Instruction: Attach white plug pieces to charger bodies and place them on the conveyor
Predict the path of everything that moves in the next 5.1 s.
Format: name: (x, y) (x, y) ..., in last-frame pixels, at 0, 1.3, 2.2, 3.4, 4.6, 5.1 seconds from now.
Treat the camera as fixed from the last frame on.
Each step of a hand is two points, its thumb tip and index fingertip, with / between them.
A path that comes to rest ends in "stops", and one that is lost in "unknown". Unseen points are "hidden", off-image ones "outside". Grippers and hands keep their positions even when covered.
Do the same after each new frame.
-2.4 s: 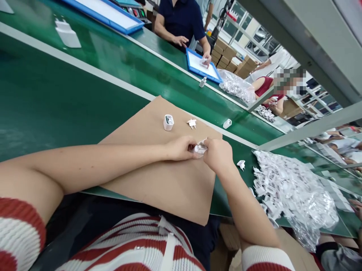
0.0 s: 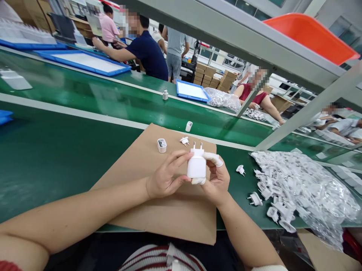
white charger body: (196, 168) (139, 109) (51, 96) stops
white two-pin plug piece: (197, 152) (138, 105) (45, 89) stops
white charger body: (189, 126) (189, 126) (189, 158) (173, 162) (150, 113) (137, 116)
white two-pin plug piece: (184, 141) (183, 139) (200, 136) (179, 157) (150, 109) (136, 110)
white two-pin plug piece: (240, 170) (240, 170) (240, 170) (240, 170) (219, 161) (210, 158)
left hand: (188, 179)/(194, 153) (145, 114)/(135, 101) (187, 159)/(191, 157) (188, 165)/(183, 165) (154, 119)/(148, 107) (170, 156)/(172, 149)
right hand: (191, 179)/(203, 157) (185, 142)/(184, 137) (198, 138)/(200, 133) (192, 161)/(186, 162) (220, 161)/(220, 158) (209, 159)/(205, 158)

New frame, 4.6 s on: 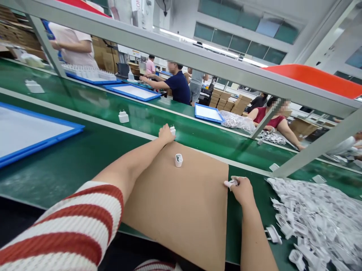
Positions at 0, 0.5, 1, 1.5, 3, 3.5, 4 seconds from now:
white charger body: (179, 160) (182, 163) (200, 182) (200, 182) (197, 183) stops
white two-pin plug piece: (231, 183) (222, 179) (213, 178) (201, 178) (202, 181) stops
left hand: (174, 137)/(171, 126) (184, 171)/(187, 164) (202, 189)/(200, 182) (200, 187)/(198, 184) (200, 188)/(201, 176) unknown
right hand: (231, 182)/(232, 179) (220, 179)/(216, 177) (211, 176)/(210, 175) (204, 182)/(198, 180) (238, 208)/(249, 193) outside outside

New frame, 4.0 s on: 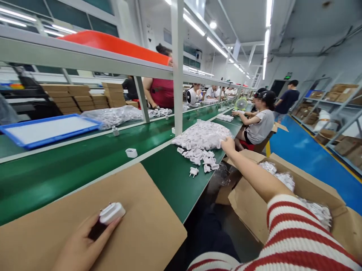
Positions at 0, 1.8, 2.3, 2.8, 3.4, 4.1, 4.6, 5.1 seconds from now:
white charger body: (113, 215) (97, 205) (91, 218) (76, 229) outside hidden hidden hidden
white two-pin plug piece: (111, 209) (75, 196) (64, 223) (32, 247) outside hidden hidden hidden
white charger body: (131, 153) (131, 153) (131, 153) (131, 153) (131, 153) (20, 187) (88, 210) (80, 216)
white two-pin plug piece: hidden hidden hidden hidden (108, 202) (107, 179) (94, 197) (80, 210)
left hand: (117, 217)/(116, 216) (114, 211)/(116, 206) (115, 215)/(115, 208) (115, 214)/(113, 203) outside (45, 196)/(39, 193) (115, 205)/(113, 201) (115, 206)/(111, 208)
right hand: (221, 142)/(221, 140) (195, 133)/(197, 133) (189, 146)/(191, 146) (164, 156)/(161, 152) (112, 203)/(112, 200) (111, 185)/(110, 175) (109, 194)/(108, 192) (118, 196)/(109, 205)

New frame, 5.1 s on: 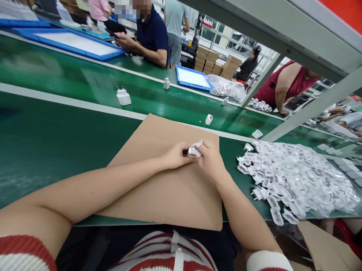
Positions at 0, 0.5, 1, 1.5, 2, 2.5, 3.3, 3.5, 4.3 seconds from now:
white charger body: (192, 153) (191, 154) (215, 167) (225, 180) (177, 113) (90, 88) stops
white two-pin plug piece: (196, 150) (194, 150) (217, 163) (229, 174) (176, 107) (84, 79) stops
white charger body: (209, 119) (209, 119) (209, 119) (209, 119) (209, 119) (210, 131) (212, 153) (208, 155) (200, 154)
white two-pin plug piece: hidden hidden hidden hidden hidden hidden (247, 150) (235, 149) (203, 151)
left hand: (197, 159)/(193, 156) (197, 159)/(191, 157) (193, 158)/(189, 160) (196, 154)/(194, 150) (170, 113)/(165, 112) (190, 117)/(181, 110) (201, 152)/(203, 141) (203, 158)/(203, 146) (204, 158)/(200, 155)
right hand: (202, 154)/(195, 155) (201, 154)/(195, 156) (194, 157)/(192, 152) (208, 154)/(211, 140) (234, 157)/(231, 152) (222, 164)/(224, 154) (220, 146)/(221, 138) (217, 144)/(217, 139) (207, 151)/(203, 148)

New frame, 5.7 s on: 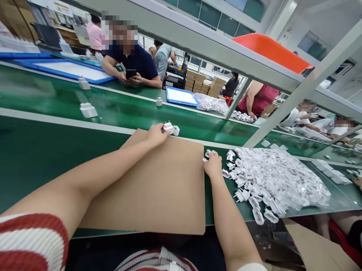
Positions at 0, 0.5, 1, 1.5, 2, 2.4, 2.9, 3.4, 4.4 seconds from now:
white charger body: (169, 129) (159, 127) (142, 122) (142, 122) (142, 122) (142, 122) (142, 122) (142, 122) hidden
white two-pin plug piece: (167, 125) (158, 122) (142, 117) (142, 117) (142, 117) (142, 117) (142, 117) (142, 117) hidden
white charger body: (176, 131) (172, 127) (184, 147) (179, 157) (177, 157) (174, 158) (174, 158) (178, 158) (194, 137)
white two-pin plug piece: (208, 154) (203, 151) (201, 151) (192, 153) (188, 153) (180, 156) (180, 156) (183, 156) (189, 131)
left hand: (171, 133)/(168, 131) (168, 129)/(166, 116) (186, 152)/(183, 146) (188, 165)/(186, 161) (187, 165)/(185, 162) (186, 165)/(186, 163) (186, 165)/(185, 163) (187, 166)/(183, 164) (186, 134)/(178, 134)
right hand: (206, 158)/(205, 151) (200, 154)/(202, 148) (199, 153)/(199, 150) (196, 154)/(197, 146) (193, 154)/(193, 152) (189, 158)/(183, 154) (193, 160)/(185, 158) (191, 160)/(187, 159) (188, 156)/(196, 149)

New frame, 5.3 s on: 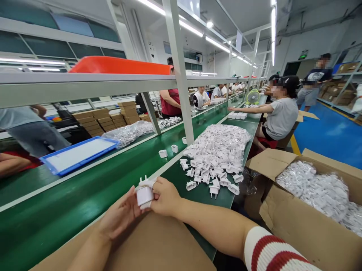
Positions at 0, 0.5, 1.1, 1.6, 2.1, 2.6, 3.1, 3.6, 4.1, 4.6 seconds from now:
white charger body: (145, 196) (141, 198) (141, 191) (90, 201) (57, 229) stops
white two-pin plug piece: (143, 186) (142, 188) (146, 181) (97, 194) (70, 212) (30, 238) stops
white charger body: (163, 154) (163, 154) (163, 154) (163, 154) (163, 154) (131, 174) (130, 207) (140, 214) stops
white two-pin plug piece: hidden hidden hidden (180, 162) (151, 191) (149, 219) (147, 191) (138, 209) stops
left hand: (141, 187)/(148, 189) (142, 189)/(146, 188) (141, 186)/(144, 185) (101, 196)/(94, 194) (108, 191)/(84, 186) (131, 180)/(130, 174) (140, 205)/(137, 200) (146, 216)/(145, 213) (145, 217)/(143, 217) (144, 218)/(142, 219)
right hand: (149, 204)/(140, 190) (151, 204)/(140, 195) (150, 200)/(143, 195) (180, 175)/(179, 170) (156, 193)/(149, 185) (161, 221)/(152, 222) (142, 194)/(145, 186) (145, 207)/(134, 212) (150, 208)/(138, 216) (147, 210)/(139, 217)

